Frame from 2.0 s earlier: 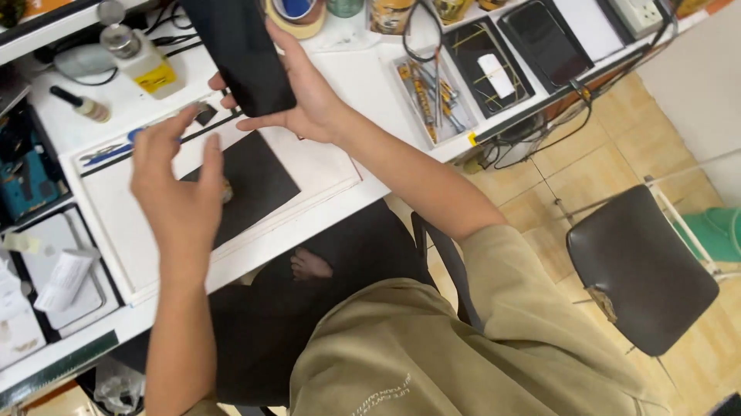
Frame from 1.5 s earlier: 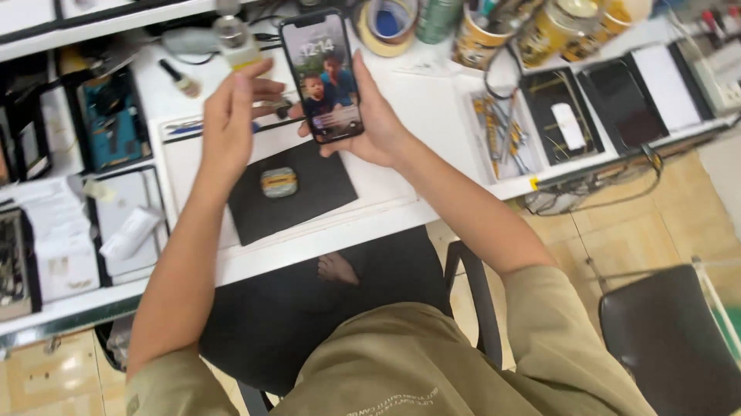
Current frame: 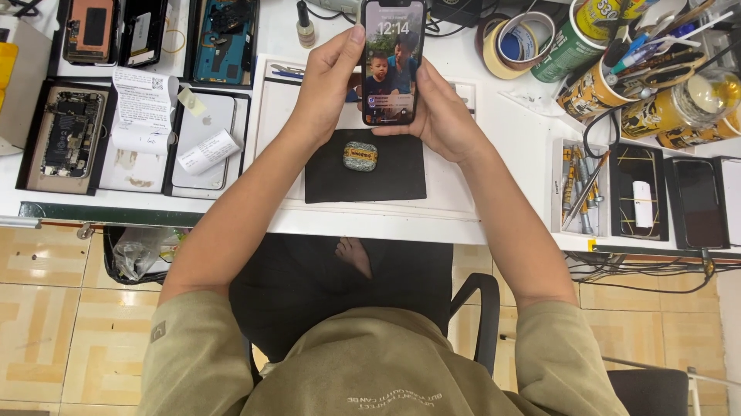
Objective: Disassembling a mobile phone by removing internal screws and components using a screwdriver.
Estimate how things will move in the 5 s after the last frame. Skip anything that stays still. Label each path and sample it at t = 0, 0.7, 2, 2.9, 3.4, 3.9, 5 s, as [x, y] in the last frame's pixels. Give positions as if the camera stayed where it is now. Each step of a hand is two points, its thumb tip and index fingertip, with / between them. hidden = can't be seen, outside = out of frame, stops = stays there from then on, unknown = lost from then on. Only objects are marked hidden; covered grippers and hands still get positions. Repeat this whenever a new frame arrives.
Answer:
black smartphone with working screen: [391, 60] [377, 74] [428, 46] [429, 49] [425, 47] [420, 49] [446, 36]
large printed paper receipt: [142, 111] hidden [353, 107] [338, 87] [322, 81] [42, 115] [131, 121]
right hand: [415, 68]/[390, 49] [409, 76]/[371, 61] [484, 38]/[436, 7] [421, 82]/[433, 20] [418, 84]/[430, 19] [418, 91]/[419, 26] [424, 85]/[444, 26]

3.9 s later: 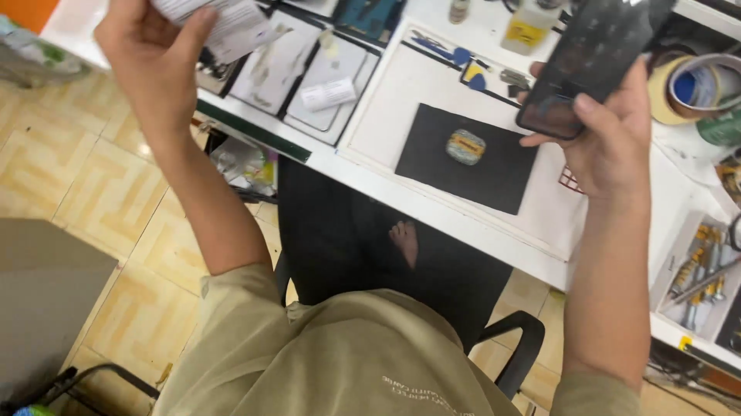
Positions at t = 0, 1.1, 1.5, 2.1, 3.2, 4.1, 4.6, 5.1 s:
black smartphone with working screen: [596, 58] [633, 52] [584, 60] [582, 55] [582, 57] [584, 61] [579, 65] [591, 70]
large printed paper receipt: [220, 17] [278, 43] stops
left hand: [216, 6]/[181, 0] [578, 146]/[618, 10] [559, 138]/[567, 29] [557, 132]/[565, 31] [561, 134]/[571, 26] [559, 132]/[568, 30] [562, 145]/[572, 43] [553, 158]/[572, 47]
right hand: [576, 101]/[604, 32] [580, 98]/[633, 41] [553, 110]/[588, 48] [585, 91]/[611, 34] [581, 92]/[611, 37] [575, 90]/[608, 45] [586, 92]/[621, 47] outside

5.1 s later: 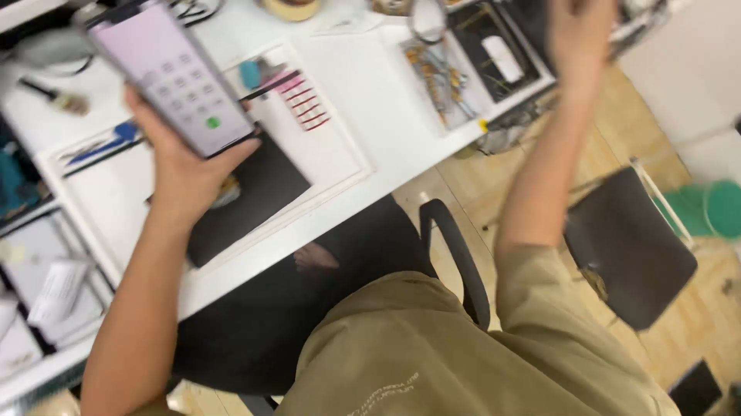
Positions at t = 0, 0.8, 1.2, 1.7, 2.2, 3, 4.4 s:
black smartphone with working screen: [171, 76] [139, 88] [156, 91] [159, 92] stops
left hand: [253, 145]/[128, 82] [220, 147]/[100, 80] [228, 150]/[107, 80] stops
right hand: [577, 5]/outside [155, 117]/outside [177, 100]/[160, 8] [177, 103]/[165, 10] [188, 103]/[172, 13] [193, 108]/[171, 11] [193, 114]/[173, 10]

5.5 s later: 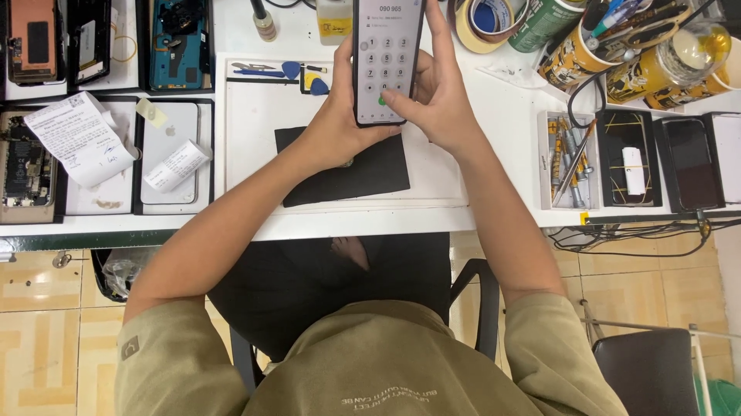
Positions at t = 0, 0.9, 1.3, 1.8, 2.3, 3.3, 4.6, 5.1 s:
left hand: [401, 127]/[363, 29] [403, 125]/[361, 27] [402, 122]/[361, 28] [402, 123]/[359, 25] [403, 123]/[360, 24] [401, 126]/[360, 26] [401, 125]/[360, 25] [401, 114]/[352, 13]
right hand: [383, 86]/outside [399, 80]/outside [363, 101]/outside [401, 76]/outside [400, 79]/outside [398, 82]/outside [396, 81]/outside [380, 96]/[399, 16]

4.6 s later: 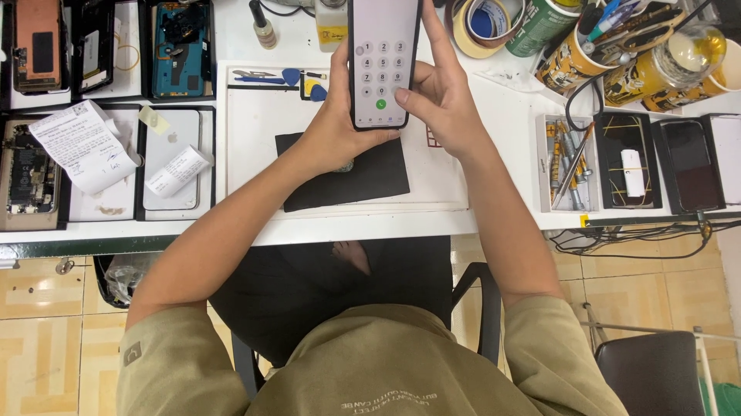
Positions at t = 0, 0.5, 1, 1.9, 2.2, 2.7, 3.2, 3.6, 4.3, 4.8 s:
left hand: [400, 130]/[359, 33] [399, 119]/[350, 21] [388, 118]/[347, 20] [398, 120]/[350, 28] [398, 120]/[352, 27] [399, 122]/[352, 30] [401, 128]/[367, 38] [401, 131]/[365, 38] [400, 129]/[362, 37] [402, 133]/[359, 35]
right hand: [395, 87]/[432, 3] [379, 102]/[397, 24] [374, 116]/[405, 18] [382, 96]/[397, 26] [382, 95]/[396, 27] [383, 91]/[399, 25] [425, 51]/[416, 32] [422, 53]/[415, 24] [401, 69]/[413, 20] [384, 98]/[410, 11]

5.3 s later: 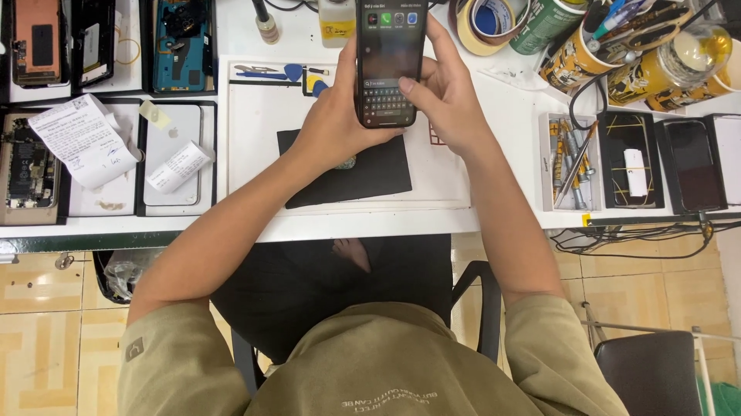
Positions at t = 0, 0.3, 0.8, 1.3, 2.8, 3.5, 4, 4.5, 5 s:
right hand: [398, 79]/[413, 13] [390, 94]/[409, 17] [370, 102]/[410, 18] [396, 75]/[414, 14] [417, 62]/[433, 4] [424, 55]/[428, 16] [402, 90]/[422, 13] [399, 79]/[419, 10] [392, 88]/[390, 46]

